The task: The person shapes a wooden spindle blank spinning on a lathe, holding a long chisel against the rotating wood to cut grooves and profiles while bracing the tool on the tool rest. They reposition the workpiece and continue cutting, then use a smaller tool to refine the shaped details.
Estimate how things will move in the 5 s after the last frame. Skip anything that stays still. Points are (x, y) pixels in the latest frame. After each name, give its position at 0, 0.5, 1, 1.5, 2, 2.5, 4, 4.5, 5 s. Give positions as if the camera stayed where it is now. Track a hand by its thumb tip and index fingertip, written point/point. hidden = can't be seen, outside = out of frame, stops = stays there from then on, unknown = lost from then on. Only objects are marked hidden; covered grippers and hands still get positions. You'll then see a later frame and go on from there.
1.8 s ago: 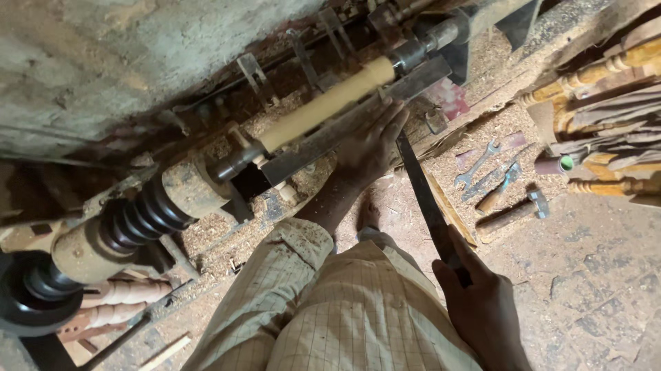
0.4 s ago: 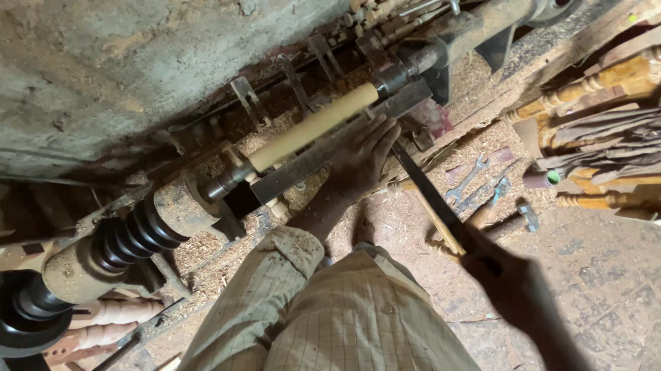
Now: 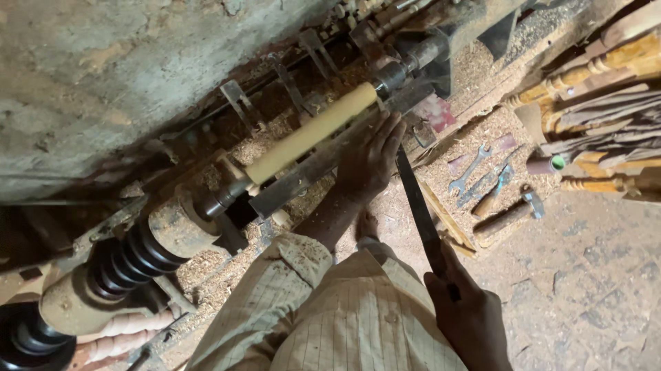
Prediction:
long dark turning chisel: (417, 204) (434, 202) (429, 204) (420, 214) (412, 224) (400, 227) (390, 202) (417, 207) (397, 233)
left hand: (397, 137)/(403, 124) (399, 147)/(402, 134) (381, 159)/(387, 145) (365, 161)/(372, 153) (354, 173)/(358, 163) (340, 179)/(347, 171) (296, 193)/(304, 176) (352, 166)/(358, 152) (340, 182)/(347, 170)
right hand: (428, 275)/(448, 241) (466, 274)/(478, 240) (477, 275)/(482, 235) (465, 280)/(469, 240) (456, 289)/(459, 248) (452, 294)/(449, 246) (461, 234)/(441, 197) (476, 266)/(473, 224) (442, 312)/(446, 262)

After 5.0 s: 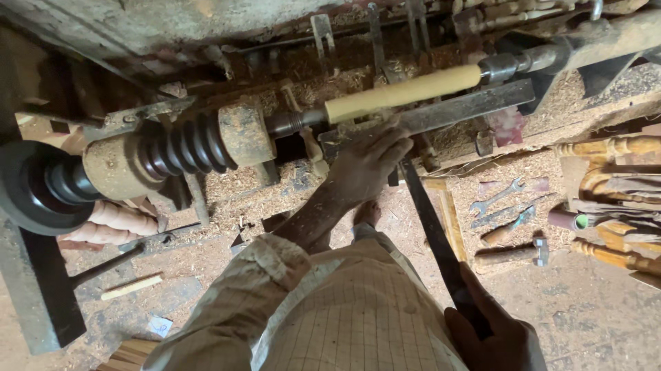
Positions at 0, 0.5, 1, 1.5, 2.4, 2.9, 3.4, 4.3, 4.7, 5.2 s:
long dark turning chisel: (432, 222) (431, 211) (445, 185) (474, 200) (473, 211) (444, 198) (441, 186) (478, 206) (497, 195) (472, 214)
left hand: (393, 153)/(406, 144) (372, 145)/(378, 138) (353, 133)/(368, 121) (414, 135)/(423, 126) (461, 132)/(468, 119) (460, 120)/(473, 106) (467, 107)/(483, 98) (433, 133)/(449, 123) (435, 125)/(442, 116) (455, 131)/(465, 124)
right hand: (448, 312)/(468, 267) (485, 291)/(485, 246) (500, 237)/(484, 192) (521, 274)/(523, 230) (472, 282)/(499, 255) (423, 265)/(457, 238) (416, 248)/(457, 218) (508, 291)/(513, 245) (545, 268)/(537, 224) (476, 299)/(499, 255)

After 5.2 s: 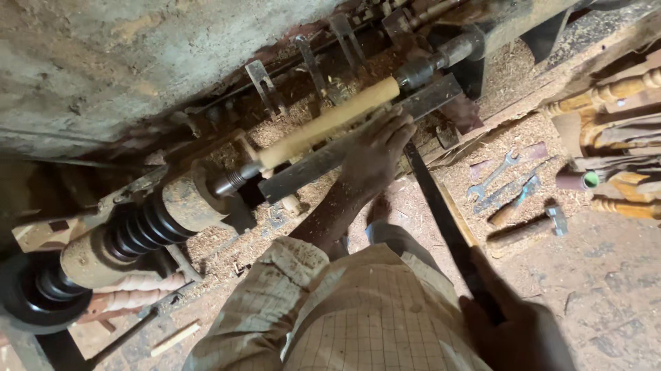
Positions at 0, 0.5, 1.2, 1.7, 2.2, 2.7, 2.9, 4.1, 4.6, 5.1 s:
long dark turning chisel: (441, 214) (410, 232) (438, 205) (468, 200) (407, 226) (403, 204) (421, 189) (472, 204) (440, 231) (411, 223)
left hand: (406, 135)/(413, 126) (364, 160)/(372, 152) (347, 161)/(350, 148) (414, 131)/(418, 121) (345, 165)/(347, 161) (307, 169)/(310, 161) (321, 164)/(320, 151) (426, 130)/(429, 116) (398, 147)/(405, 139) (331, 173)/(335, 164)
right hand: (462, 302)/(479, 250) (447, 333)/(459, 274) (514, 271)/(505, 219) (517, 285)/(523, 236) (476, 313)/(477, 257) (486, 250)/(469, 210) (500, 228)/(480, 191) (508, 293)/(523, 244) (463, 325)/(484, 266) (496, 300)/(487, 242)

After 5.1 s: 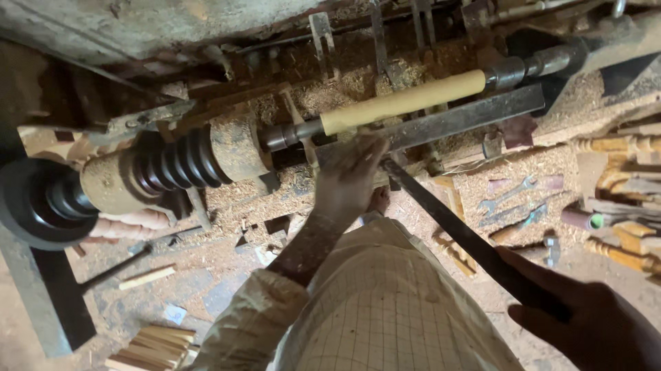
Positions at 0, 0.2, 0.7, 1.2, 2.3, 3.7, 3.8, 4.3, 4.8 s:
long dark turning chisel: (447, 221) (455, 204) (529, 169) (553, 195) (442, 232) (537, 204) (526, 213) (436, 250) (378, 247)
left hand: (378, 151)/(384, 142) (365, 149)/(369, 139) (441, 131)/(450, 115) (481, 124)/(489, 115) (389, 148)/(393, 143) (486, 124)/(491, 117) (484, 127)/(489, 120) (404, 167)/(421, 158) (358, 157)/(376, 149)
right hand: (513, 314)/(513, 257) (514, 260)/(497, 208) (593, 233)/(576, 194) (594, 281)/(593, 236) (487, 323)/(494, 271) (573, 287)/(583, 240) (551, 299)/(565, 254) (453, 341)/(469, 299) (387, 346)/(404, 304)

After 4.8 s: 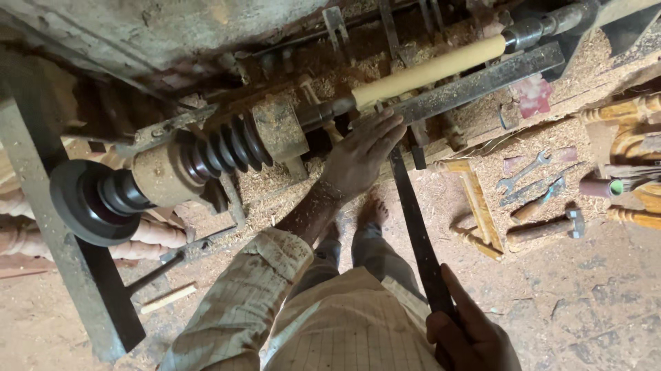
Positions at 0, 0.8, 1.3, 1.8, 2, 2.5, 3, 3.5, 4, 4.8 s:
long dark turning chisel: (414, 222) (422, 218) (408, 221) (406, 226) (415, 222) (395, 226) (395, 224) (388, 216) (415, 226) (455, 200)
left hand: (383, 138)/(401, 127) (396, 133)/(404, 126) (393, 134)/(398, 130) (387, 137)/(397, 132) (391, 134)/(396, 130) (390, 135)/(396, 129) (386, 136)/(395, 129) (386, 133)/(394, 125) (393, 137)/(411, 122) (406, 123)/(423, 114)
right hand: (438, 318)/(447, 277) (449, 318)/(459, 274) (423, 314)/(436, 273) (424, 319)/(436, 280) (437, 315)/(445, 276) (401, 316)/(419, 277) (402, 311)/(419, 271) (387, 299)/(407, 262) (424, 303)/(436, 261) (499, 288)/(499, 250)

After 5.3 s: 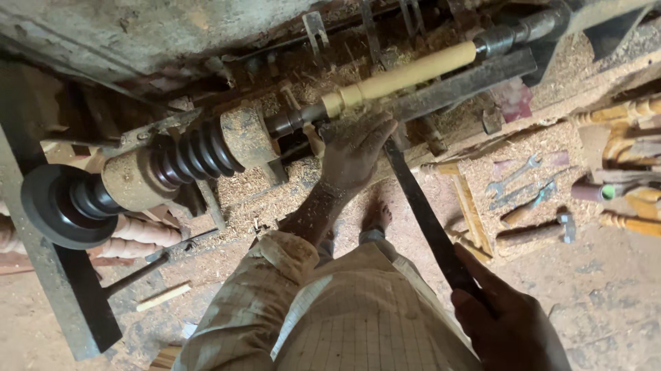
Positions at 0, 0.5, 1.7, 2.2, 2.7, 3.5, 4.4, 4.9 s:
long dark turning chisel: (421, 208) (414, 212) (423, 202) (455, 183) (461, 177) (498, 181) (568, 155) hidden
finished turned wooden spindle: (309, 130) (309, 130) (309, 130) (309, 130) (309, 130) (309, 130) (391, 141) (406, 84)
left hand: (383, 133)/(394, 121) (380, 133)/(390, 120) (378, 132)/(396, 118) (395, 120)/(405, 111) (387, 118)/(401, 105) (359, 169)/(339, 156) (353, 167)/(354, 147) (412, 105)/(406, 68)
right hand: (459, 301)/(464, 259) (443, 301)/(452, 263) (458, 285)/(463, 244) (517, 254)/(504, 215) (533, 246)/(517, 213) (575, 244)/(567, 201) (597, 243)/(601, 206) unknown

